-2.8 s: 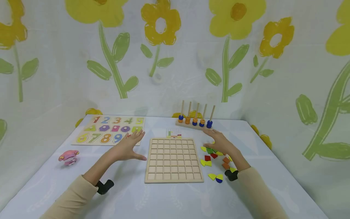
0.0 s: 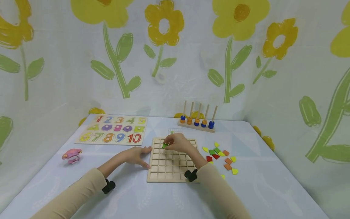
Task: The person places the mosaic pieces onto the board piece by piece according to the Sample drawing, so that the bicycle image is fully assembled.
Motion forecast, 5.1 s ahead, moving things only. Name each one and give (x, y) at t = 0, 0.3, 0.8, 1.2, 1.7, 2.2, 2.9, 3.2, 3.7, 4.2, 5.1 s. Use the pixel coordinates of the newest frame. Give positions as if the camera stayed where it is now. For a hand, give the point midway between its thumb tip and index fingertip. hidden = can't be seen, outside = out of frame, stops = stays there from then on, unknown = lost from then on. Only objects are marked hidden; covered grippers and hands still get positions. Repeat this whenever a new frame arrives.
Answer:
green square mosaic tile: (212, 152) (212, 152) (212, 152) (212, 152) (212, 152) (212, 152) (212, 152) (212, 152) (211, 151) (212, 151) (203, 148)
right hand: (163, 147) (161, 149) (160, 151) (160, 151) (165, 148) (180, 146) (203, 151) (209, 153) (209, 153) (209, 154) (200, 150)

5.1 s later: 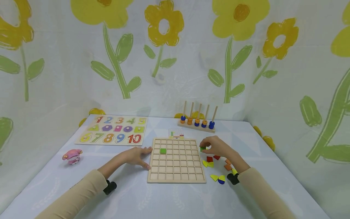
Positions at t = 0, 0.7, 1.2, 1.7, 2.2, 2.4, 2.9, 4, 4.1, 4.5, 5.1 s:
green square mosaic tile: (203, 148) (181, 147) (165, 150) (162, 155) stops
right hand: (200, 151) (177, 149) (163, 154) (159, 158) (159, 158) (160, 158) (177, 155) (213, 150) (214, 149) (217, 147) (217, 148)

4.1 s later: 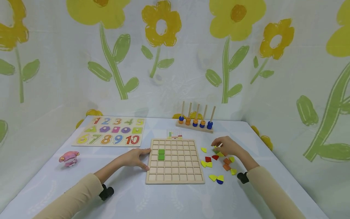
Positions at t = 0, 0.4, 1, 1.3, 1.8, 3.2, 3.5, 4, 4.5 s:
yellow mosaic tile: (215, 146) (215, 146) (216, 146) (217, 145) (208, 145) (168, 150) stops
right hand: (212, 149) (216, 147) (216, 148) (216, 148) (207, 147) (167, 152) (166, 153) (167, 153) (175, 150)

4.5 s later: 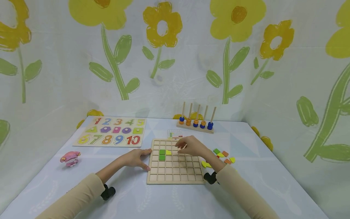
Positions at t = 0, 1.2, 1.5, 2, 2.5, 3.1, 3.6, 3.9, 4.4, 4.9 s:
green square mosaic tile: (217, 151) (217, 151) (216, 151) (216, 151) (210, 149) (196, 151) (182, 154) (173, 156) (163, 162) (162, 163)
right hand: (176, 150) (214, 152) (215, 152) (214, 152) (209, 151) (195, 152) (180, 156) (171, 158) (161, 164) (159, 165)

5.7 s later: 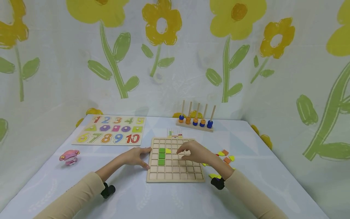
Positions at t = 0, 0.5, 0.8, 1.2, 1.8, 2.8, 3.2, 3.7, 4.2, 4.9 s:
yellow mosaic tile: (204, 149) (204, 149) (204, 149) (205, 149) (204, 148) (176, 157) (161, 164) (153, 169) stops
right hand: (178, 157) (195, 152) (201, 151) (203, 151) (204, 149) (175, 159) (160, 166) (152, 170) (152, 171) (175, 163)

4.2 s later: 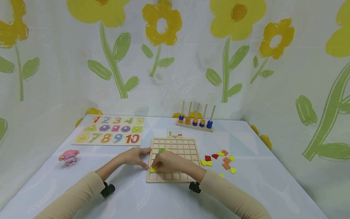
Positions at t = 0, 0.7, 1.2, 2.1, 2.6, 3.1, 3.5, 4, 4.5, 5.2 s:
yellow mosaic tile: (212, 176) (212, 176) (212, 176) (212, 176) (210, 174) (195, 169) (179, 168) (163, 169) (160, 168) (160, 168)
right hand: (152, 171) (175, 164) (198, 168) (210, 179) (208, 176) (194, 171) (177, 169) (160, 171) (156, 170) (158, 169)

